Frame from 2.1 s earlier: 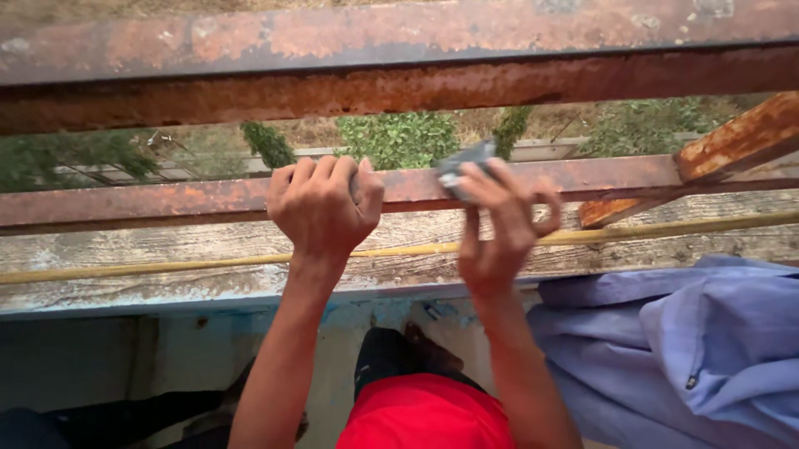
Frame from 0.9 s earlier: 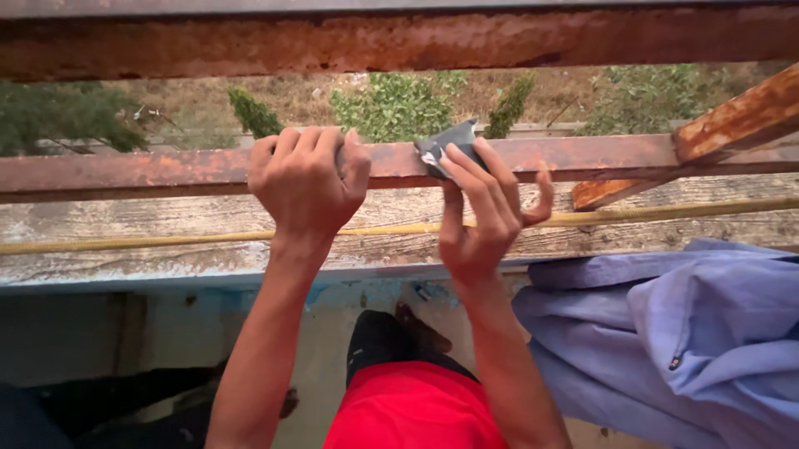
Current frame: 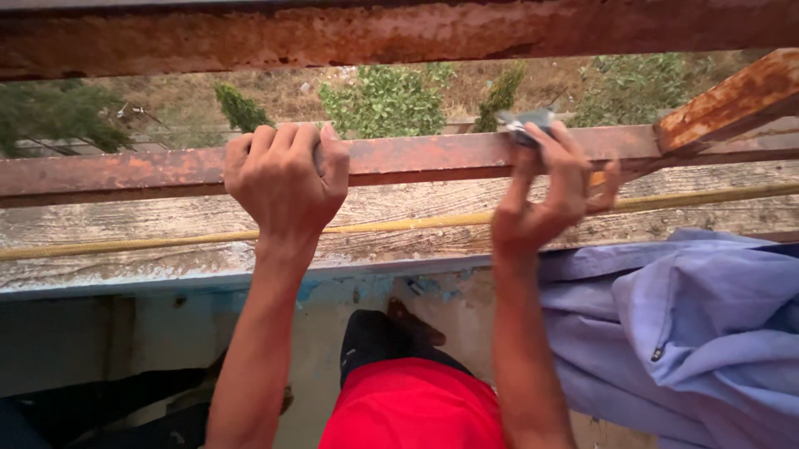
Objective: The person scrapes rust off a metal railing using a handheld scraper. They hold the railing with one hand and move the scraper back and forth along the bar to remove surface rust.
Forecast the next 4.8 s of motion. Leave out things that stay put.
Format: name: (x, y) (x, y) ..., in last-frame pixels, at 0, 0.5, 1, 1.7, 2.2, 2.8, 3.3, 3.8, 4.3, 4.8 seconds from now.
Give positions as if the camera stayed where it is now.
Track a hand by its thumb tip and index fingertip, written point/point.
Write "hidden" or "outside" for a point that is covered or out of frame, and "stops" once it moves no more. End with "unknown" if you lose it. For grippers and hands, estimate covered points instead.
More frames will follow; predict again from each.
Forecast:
dark gray folded abrasive scraper piece: (527, 127) (482, 141) (507, 148) (488, 142) (537, 132) (465, 141) (482, 140) (495, 143) (483, 139) (451, 126)
right hand: (526, 139)/(525, 131) (482, 156)/(481, 149) (508, 163)/(507, 156) (493, 168)/(491, 155) (538, 153)/(536, 142) (464, 168)/(463, 160) (478, 159)/(474, 157) (495, 171)/(494, 163) (477, 160)/(477, 160) (442, 146)/(441, 150)

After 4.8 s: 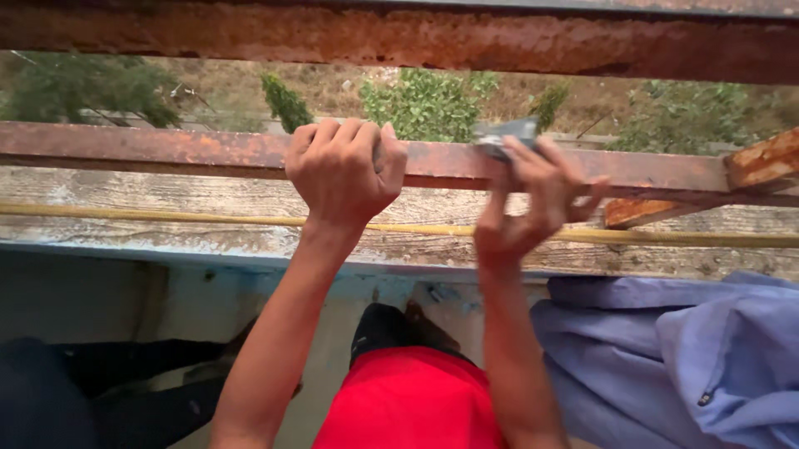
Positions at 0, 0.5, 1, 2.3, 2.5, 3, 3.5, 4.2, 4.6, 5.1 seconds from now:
dark gray folded abrasive scraper piece: (506, 138) (483, 149) (501, 157) (472, 155) (524, 152) (528, 151) (470, 148) (484, 155) (463, 155) (490, 154)
right hand: (494, 157)/(493, 161) (474, 162)/(473, 159) (497, 181)/(495, 176) (481, 175)/(480, 172) (523, 166)/(519, 159) (526, 166)/(530, 158) (471, 167)/(470, 163) (490, 177)/(485, 173) (469, 176)/(465, 174) (494, 173)/(492, 169)

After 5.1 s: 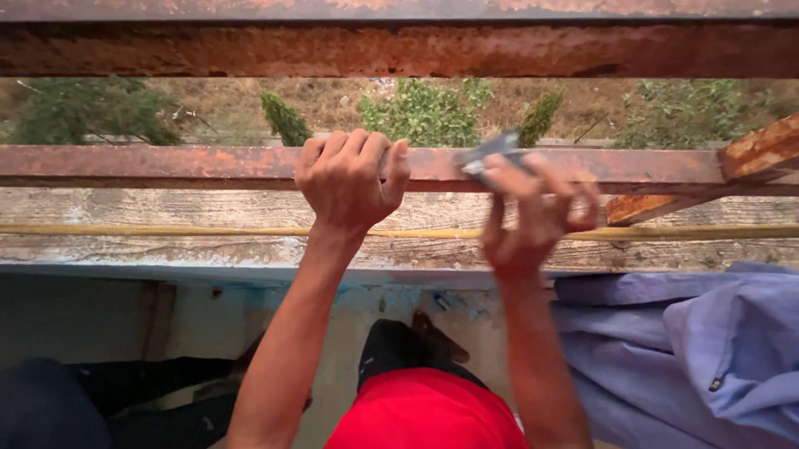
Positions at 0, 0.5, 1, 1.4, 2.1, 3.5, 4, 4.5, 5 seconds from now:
dark gray folded abrasive scraper piece: (489, 160) (459, 161) (472, 158) (439, 160) (518, 153) (427, 167) (415, 172) (400, 165) (394, 159)
left hand: (402, 140)/(381, 159) (388, 135)/(379, 154) (391, 139)/(380, 157) (393, 139)/(383, 156) (369, 137)/(353, 156) (359, 146)/(356, 149) stops
right hand: (495, 178)/(492, 173) (470, 181)/(464, 176) (483, 179)/(474, 172) (451, 183)/(447, 179) (524, 175)/(516, 170) (442, 192)/(438, 189) (428, 194)/(422, 192) (412, 188)/(412, 185) (407, 176)/(403, 172)

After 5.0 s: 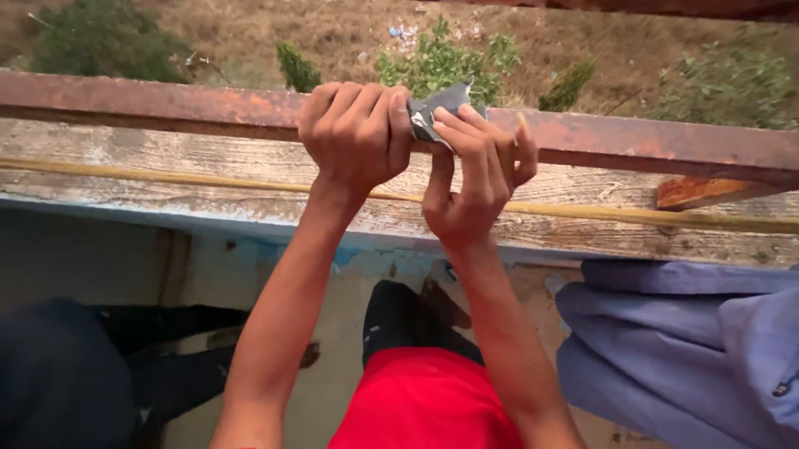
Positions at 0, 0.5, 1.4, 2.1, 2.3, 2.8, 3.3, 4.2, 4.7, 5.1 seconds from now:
dark gray folded abrasive scraper piece: (439, 114) (431, 112) (382, 118) (388, 100) (427, 104) (445, 104) (424, 103) (381, 104) (365, 110) (342, 106)
left hand: (397, 91)/(399, 96) (376, 111)/(391, 96) (270, 86)/(264, 101) (267, 78)/(260, 98) (265, 79)/(259, 95) (262, 83)/(257, 91) (259, 81)/(255, 81) (261, 82)/(256, 91) (258, 80)/(254, 89) (251, 72)/(250, 97)
right hand: (451, 135)/(448, 129) (437, 139)/(432, 130) (386, 143)/(384, 134) (395, 129)/(391, 119) (431, 124)/(427, 114) (448, 126)/(443, 122) (431, 123)/(425, 120) (393, 127)/(386, 122) (370, 135)/(366, 127) (351, 129)/(346, 123)

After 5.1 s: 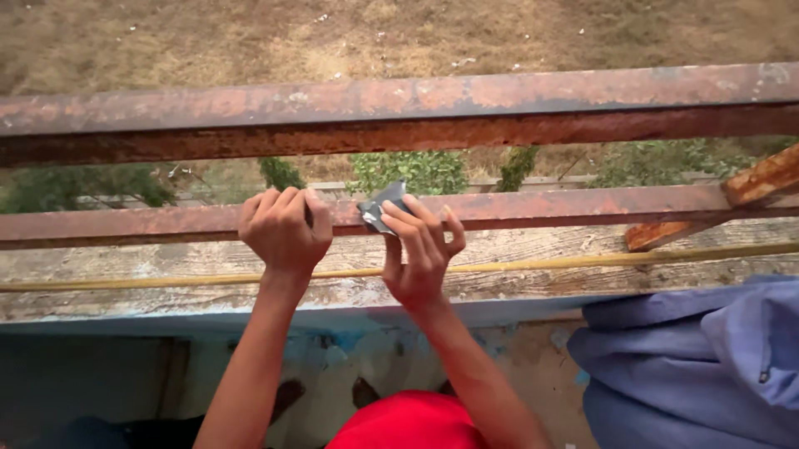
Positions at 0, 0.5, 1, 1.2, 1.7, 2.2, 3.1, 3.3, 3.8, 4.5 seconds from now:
dark gray folded abrasive scraper piece: (383, 207) (345, 213) (352, 212) (370, 212) (339, 213) (315, 219) (318, 213) (271, 215) (278, 212) (333, 214)
left hand: (310, 192)/(306, 209) (308, 194)/(313, 199) (246, 195)/(263, 185) (247, 196)/(255, 201) (233, 211)/(262, 204) (253, 210)/(255, 207) (235, 215)/(246, 206) stops
right hand: (390, 223)/(388, 219) (355, 233)/(348, 228) (360, 233)/(353, 228) (376, 227)/(372, 223) (349, 229)/(343, 226) (330, 237)/(322, 232) (321, 228)/(319, 226) (285, 237)/(279, 231) (289, 234)/(283, 226) (348, 233)/(338, 225)

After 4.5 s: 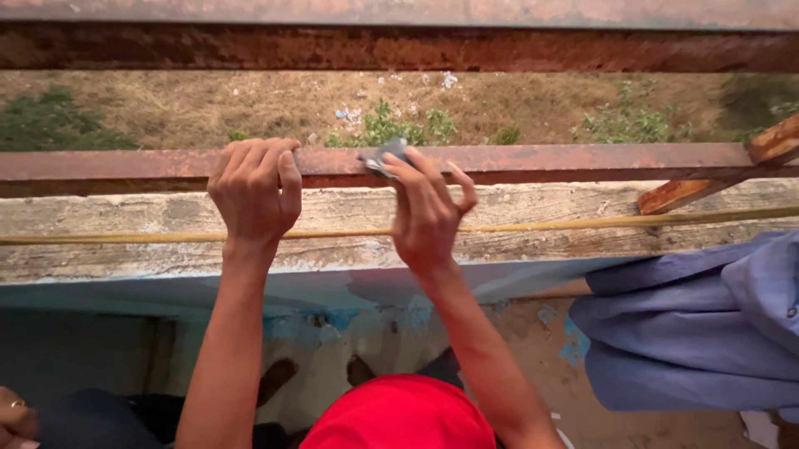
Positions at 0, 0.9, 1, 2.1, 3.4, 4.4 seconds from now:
dark gray folded abrasive scraper piece: (385, 157) (373, 156) (388, 155) (388, 155) (366, 149) (363, 147)
left hand: (285, 151)/(292, 148) (289, 145)/(292, 150) (287, 144)/(295, 146) (297, 144)/(312, 138) (318, 133)/(312, 146) (313, 134)/(313, 145)
right hand: (398, 178)/(390, 168) (381, 172)/(372, 161) (395, 172)/(386, 164) (397, 172)/(388, 161) (377, 168)/(371, 158) (371, 167)/(364, 159)

